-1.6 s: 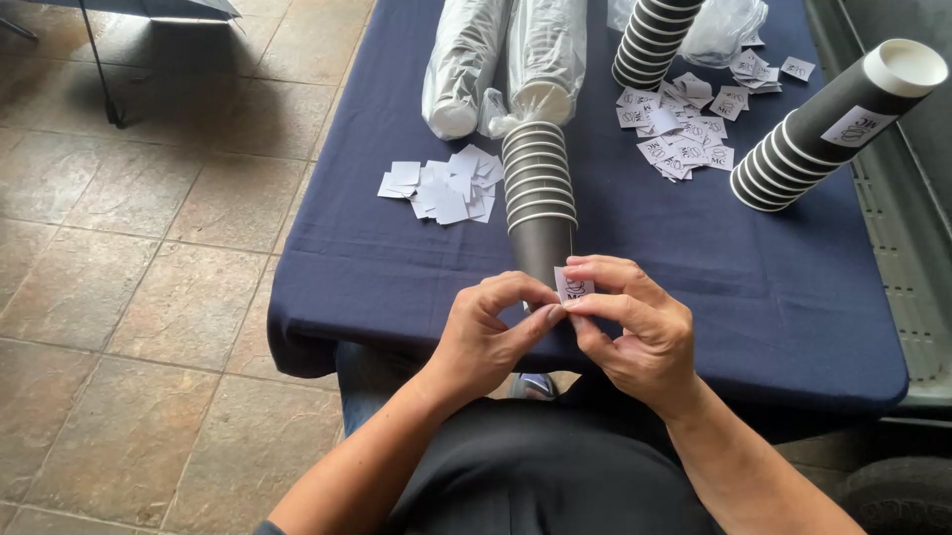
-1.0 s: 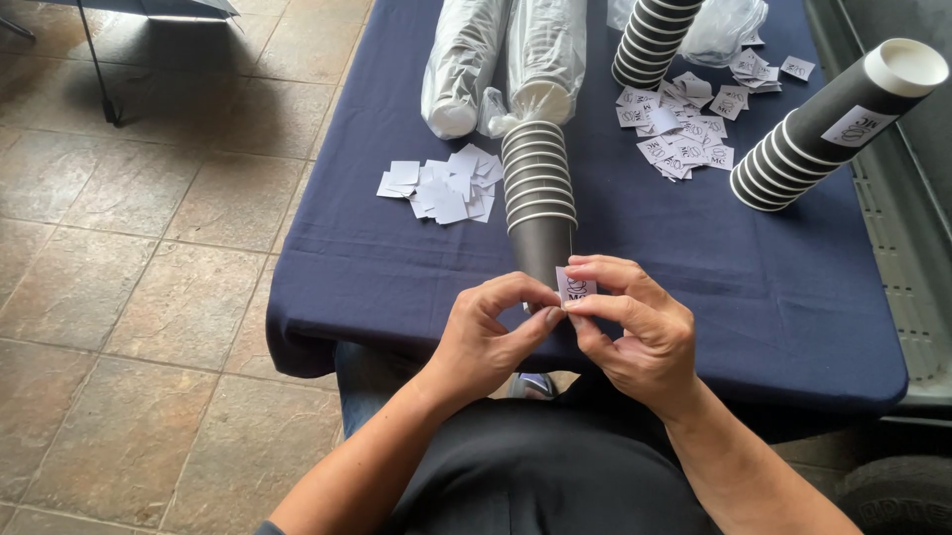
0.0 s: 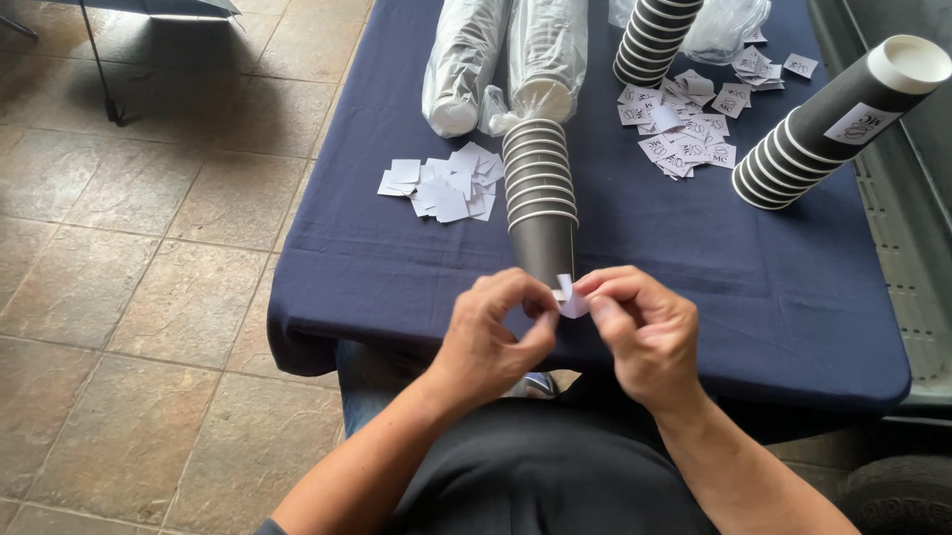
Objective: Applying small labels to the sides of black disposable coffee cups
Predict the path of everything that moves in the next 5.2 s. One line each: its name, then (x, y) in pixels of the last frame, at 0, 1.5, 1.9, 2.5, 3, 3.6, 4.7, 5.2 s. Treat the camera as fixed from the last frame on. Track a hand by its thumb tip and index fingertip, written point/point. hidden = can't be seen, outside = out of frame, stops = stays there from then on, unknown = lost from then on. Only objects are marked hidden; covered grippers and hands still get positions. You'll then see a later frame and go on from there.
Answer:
stack of black paper cups: (540, 199) (540, 199) (535, 197) (546, 205) (519, 193) (522, 183) (528, 183) (520, 184)
black paper cup: (544, 248) (544, 248) (536, 244) (555, 293) (524, 268) stops
white MC logo label: (574, 302) (599, 246) (577, 223) (655, 213) (581, 260) (560, 275) (542, 271) (535, 272)
white label backing paper: (562, 290) (428, 198) stops
left hand: (556, 314)/(556, 312) (533, 254)/(527, 229) (574, 252)/(502, 207) (569, 277)/(546, 215) (531, 222)/(524, 210) (524, 235)/(519, 215) (493, 220)/(531, 227) (495, 233)/(519, 227)
right hand: (592, 297)/(591, 304) (619, 246)/(620, 249) (589, 257)/(604, 236) (575, 279)/(657, 246) (610, 265)/(602, 263) (580, 276)/(577, 282) (562, 272)/(559, 278) (555, 272)/(553, 279)

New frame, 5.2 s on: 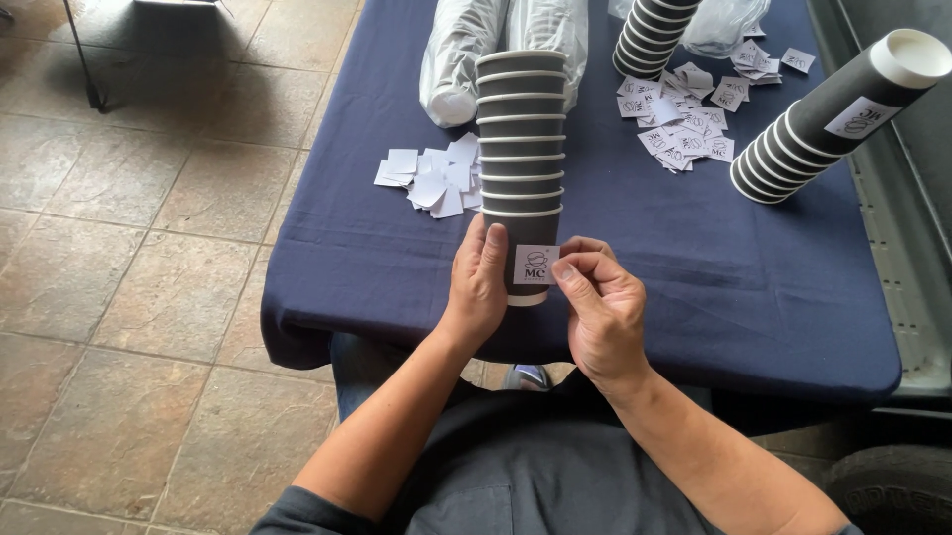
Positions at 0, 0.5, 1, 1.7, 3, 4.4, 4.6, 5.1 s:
stack of black paper cups: (522, 175) (526, 176) (558, 190) (599, 205) (561, 244) (563, 236) stops
black paper cup: (524, 257) (525, 259) (543, 270) (559, 278) (515, 150) (539, 151) stops
black paper cup: hidden hidden hidden hidden (614, 336) (588, 310) stops
white MC logo label: (535, 265) (538, 262) (546, 278) (556, 291) (522, 162) hidden hidden hidden
white MC logo label: hidden hidden hidden hidden hidden (584, 215) (574, 235) (583, 258)
left hand: (496, 225)/(519, 219) (544, 254)/(522, 220) (545, 249)/(542, 224) (586, 298)/(547, 211) (536, 208)/(469, 145) (560, 216)/(559, 211) (550, 233)/(553, 239) (559, 269)/(567, 275)
right hand: (556, 265)/(553, 272) (551, 262)/(553, 269) (552, 245)/(558, 208) (543, 241)/(576, 183) (544, 303)/(549, 268) (588, 201)/(595, 194) (580, 224)/(592, 207) (570, 283)/(575, 274)

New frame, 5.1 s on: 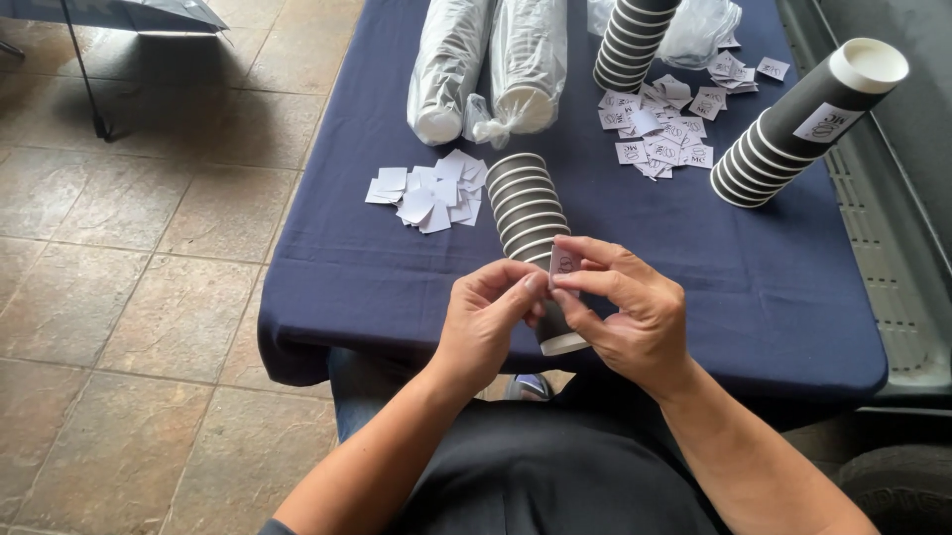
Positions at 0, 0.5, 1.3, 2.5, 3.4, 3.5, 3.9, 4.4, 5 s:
stack of black paper cups: (534, 238) (534, 238) (534, 238) (534, 238) (534, 238) (534, 238) (534, 238) (546, 232) (537, 210)
black paper cup: (516, 163) (516, 163) (516, 163) (516, 163) (516, 163) (516, 163) (516, 163) (528, 136) (527, 103)
black paper cup: (558, 315) (558, 315) (558, 315) (558, 315) (558, 315) (558, 315) (558, 315) (560, 299) (544, 296)
white MC logo label: (564, 265) (568, 272) (571, 276) (589, 270) (545, 276) (535, 270) (553, 284) (631, 196) (666, 192)
white label backing paper: hidden hidden hidden (558, 277) (419, 216) stops
left hand: (543, 276)/(551, 282) (562, 292)/(559, 286) (565, 294)/(564, 291) (535, 293)/(541, 287) (543, 303)/(560, 271) (520, 295)/(537, 266) (537, 302)/(556, 275) (547, 286)/(519, 262) (548, 276)/(543, 241)
right hand: (552, 288)/(555, 280) (557, 298)/(563, 290) (561, 301)/(564, 293) (614, 263)/(606, 270) (546, 304)/(551, 296) (567, 309)/(559, 289) (569, 278)/(572, 275) (549, 293)/(631, 215) (551, 303)/(664, 218)

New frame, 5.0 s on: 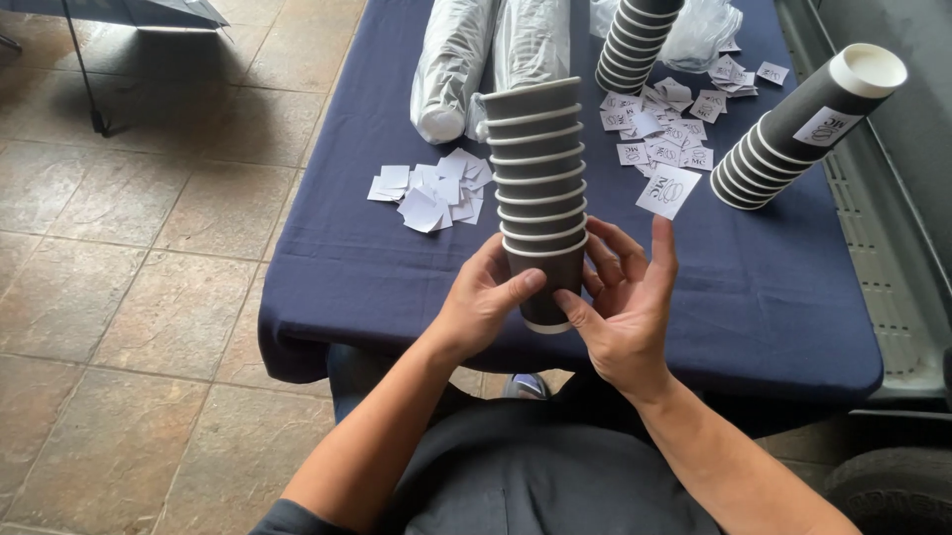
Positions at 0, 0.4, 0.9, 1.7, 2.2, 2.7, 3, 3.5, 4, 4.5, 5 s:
stack of black paper cups: (540, 205) (537, 210) (535, 211) (551, 218) (533, 208) (538, 216) (570, 228) (586, 217) (717, 175) (538, 280) (533, 261)
black paper cup: (531, 100) (536, 107) (535, 107) (559, 115) (541, 108) (548, 117) (602, 139) (621, 135) (798, 70) hidden hidden
black paper cup: (547, 290) (536, 291) (532, 291) (540, 302) (527, 284) (528, 295) (537, 304) (545, 291) (519, 298) (487, 179) (503, 169)
white MC logo label: (668, 190) (589, 279) (555, 298) (550, 303) (531, 286) (534, 294) (547, 313) (547, 305) (517, 312) (498, 186) hidden
left hand: (550, 273)/(545, 238) (538, 266)/(541, 240) (532, 266)/(540, 245) (526, 269)/(546, 252) (542, 270)/(529, 225) (567, 316)/(527, 230) (556, 294)/(535, 234) (577, 317)/(533, 229) (522, 295)/(514, 234) (502, 202)/(450, 148) (529, 210)/(474, 169)
right hand: (552, 299)/(665, 217) (620, 274)/(613, 280) (572, 287)/(571, 294) (554, 283)/(576, 237) (538, 280)/(557, 231) (566, 254)/(568, 235) (533, 248)/(582, 188) (529, 235)/(581, 187) (692, 193)/(691, 151) (539, 341)/(528, 289) (588, 186)/(591, 178)

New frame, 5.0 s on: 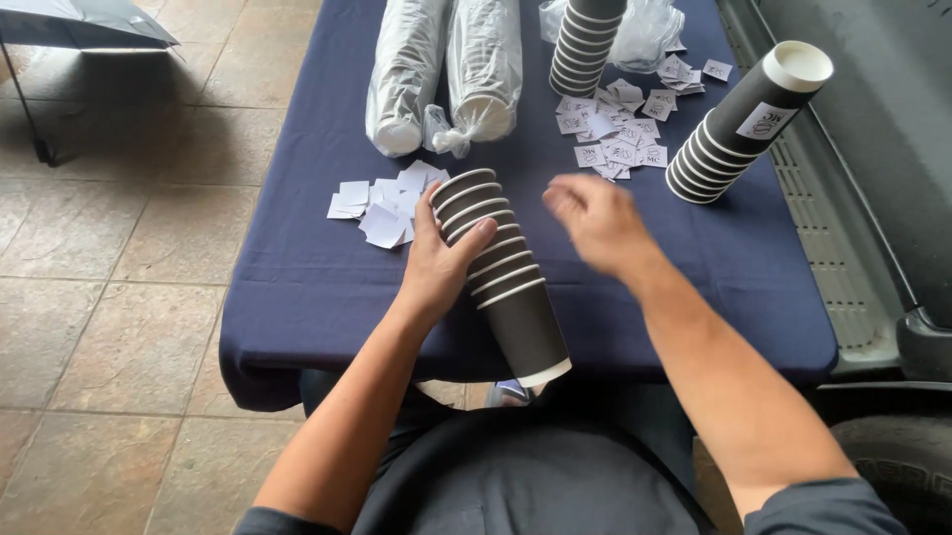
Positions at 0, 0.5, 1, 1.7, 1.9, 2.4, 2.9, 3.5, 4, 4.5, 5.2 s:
stack of black paper cups: (501, 272) (509, 273) (533, 275) stops
black paper cup: (464, 183) (478, 189) (503, 185) stops
white MC logo label: hidden hidden (518, 205) (531, 193) stops
left hand: (494, 222)/(436, 183) (492, 222)/(446, 197) (489, 197)/(503, 212) (508, 198)/(509, 201) (517, 203)/(517, 204) (529, 211)/(526, 204) stops
right hand: (551, 192)/(554, 184) (615, 154)/(619, 156) (529, 207)/(524, 208) (531, 211)/(538, 197) (530, 210)/(535, 200) stops

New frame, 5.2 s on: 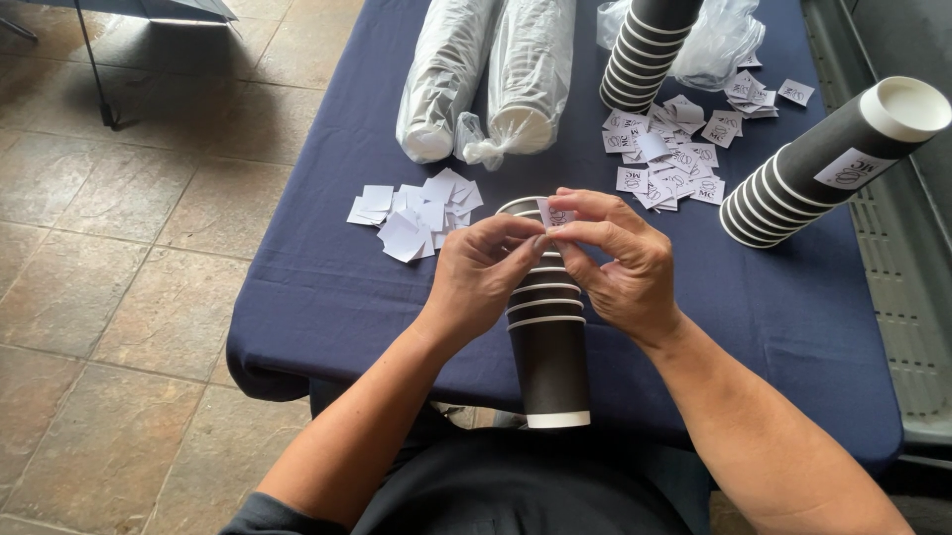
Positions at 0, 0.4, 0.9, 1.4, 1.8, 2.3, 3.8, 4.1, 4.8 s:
stack of black paper cups: (546, 309) (546, 309) (546, 309) (546, 309) (546, 309) (546, 309) (531, 244) (533, 249) (536, 251)
black paper cup: (521, 205) (521, 205) (521, 205) (521, 205) (521, 205) (521, 205) (538, 133) (540, 139) (545, 142)
white MC logo label: (556, 213) (556, 212) (586, 194) (614, 177) (566, 205) (543, 275) (556, 336) (545, 339) (543, 339)
left hand: (550, 237)/(553, 227) (548, 235)/(552, 231) (551, 247)/(555, 240) (400, 218)/(405, 219) (495, 275)/(506, 251) (522, 317)/(535, 285) (522, 283)/(518, 259) (508, 282)/(520, 260) (514, 288)/(521, 266)
right hand: (550, 238)/(549, 233) (551, 237)/(550, 232) (550, 243)/(553, 235) (645, 179)/(640, 180) (590, 210)/(585, 210) (550, 269)/(553, 260) (581, 338)/(579, 344) (565, 337)/(566, 342) (549, 337)/(560, 338)

